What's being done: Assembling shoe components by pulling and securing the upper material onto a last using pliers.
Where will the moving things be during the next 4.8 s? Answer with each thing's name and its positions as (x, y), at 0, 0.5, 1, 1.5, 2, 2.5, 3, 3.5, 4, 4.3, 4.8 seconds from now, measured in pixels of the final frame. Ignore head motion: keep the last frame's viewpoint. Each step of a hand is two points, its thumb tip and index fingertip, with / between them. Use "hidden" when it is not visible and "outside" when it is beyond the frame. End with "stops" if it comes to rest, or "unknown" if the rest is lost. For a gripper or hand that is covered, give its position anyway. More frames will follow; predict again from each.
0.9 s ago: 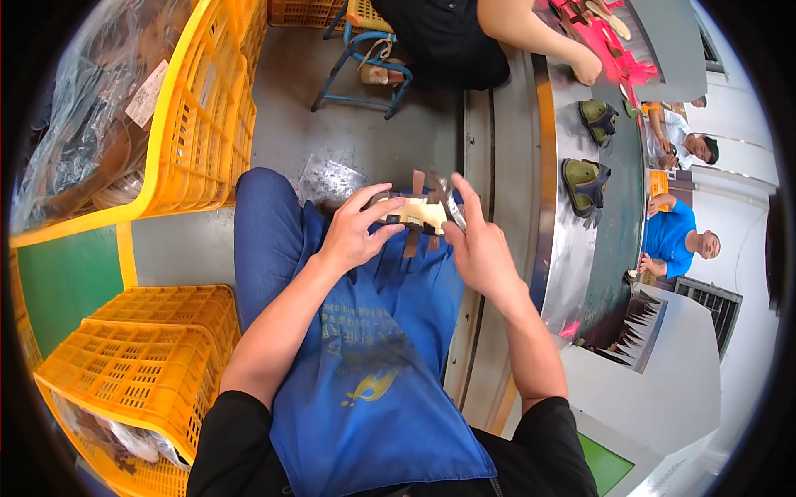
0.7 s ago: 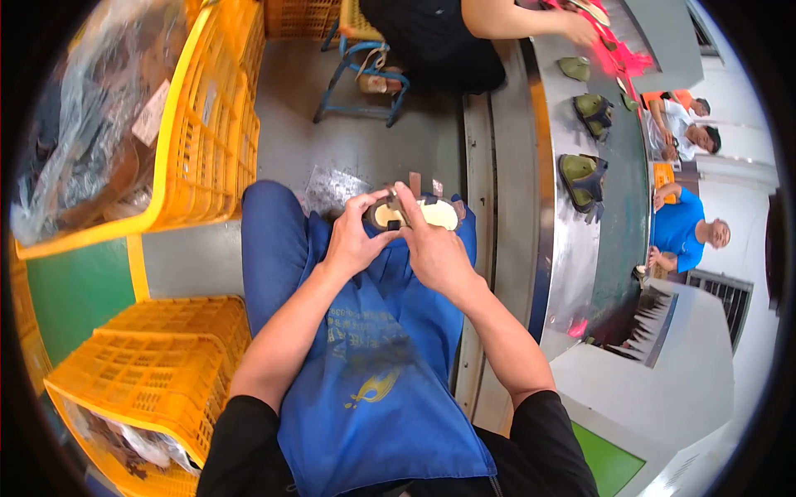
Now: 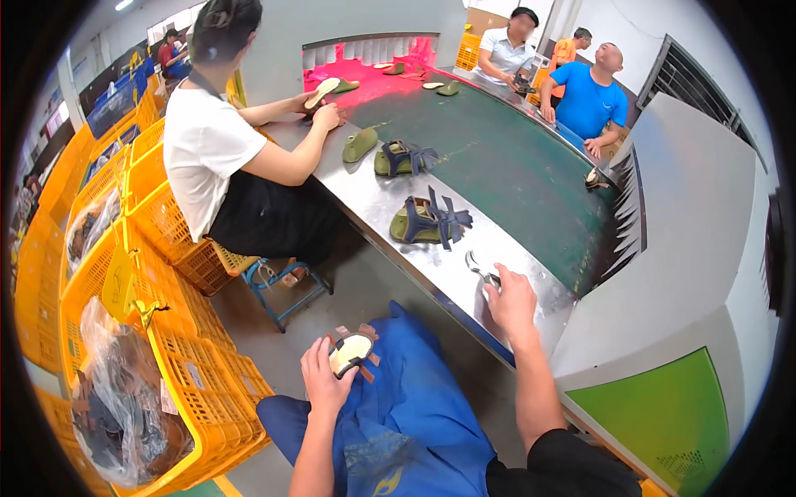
navy sandal upper on green last: (352, 353) (312, 356) (317, 375) (338, 389) (345, 390) (455, 147) (520, 207) stops
navy sandal upper on green last: (427, 222) (427, 222) (427, 222) (427, 222) (427, 222) (427, 222) (427, 222) (421, 223) (376, 424) (386, 440) (386, 449)
left hand: (354, 369)/(326, 339) (294, 347)/(309, 339) (285, 369)/(312, 355) (308, 393)/(342, 364) (313, 390)/(362, 372) (323, 398)/(336, 392) (334, 391)/(340, 389) (335, 394)/(340, 392) (326, 395)/(362, 383) (351, 414)/(366, 400) (359, 432)/(365, 419)
right hand: (488, 289)/(496, 268) (425, 336)/(423, 326) (345, 394)/(336, 389) (342, 340)/(333, 319) (332, 344)/(334, 341) (495, 155)/(498, 160) (481, 191)/(490, 195) (443, 198)/(449, 200) (359, 404)/(346, 392) (377, 408)/(370, 390) (411, 436)/(410, 429)

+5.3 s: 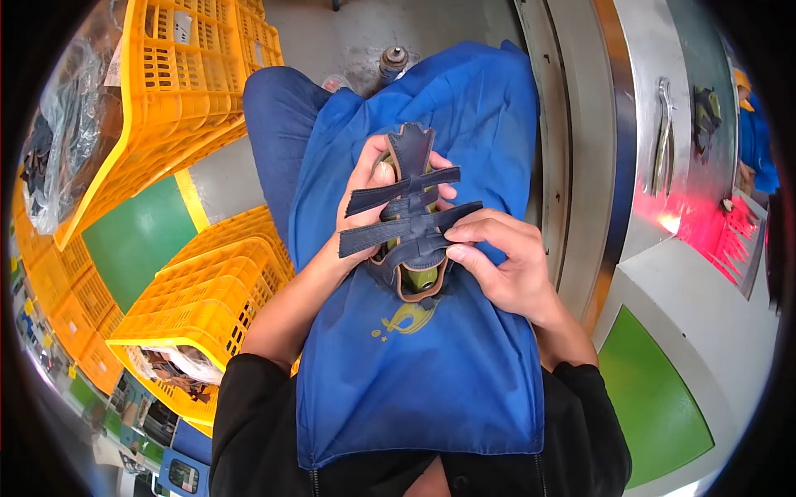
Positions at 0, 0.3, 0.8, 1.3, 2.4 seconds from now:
navy sandal upper on green last: (412, 221) (409, 220) (411, 219) (392, 149) (407, 98)
left hand: (382, 161)/(415, 144) (388, 158)/(415, 142) (392, 161)/(395, 139) (338, 73)/(348, 67) (423, 134)/(396, 78)
right hand: (449, 249)/(454, 234) (443, 263)/(446, 225) (446, 244)/(441, 222) (443, 211)/(449, 201) (430, 92)/(428, 55)

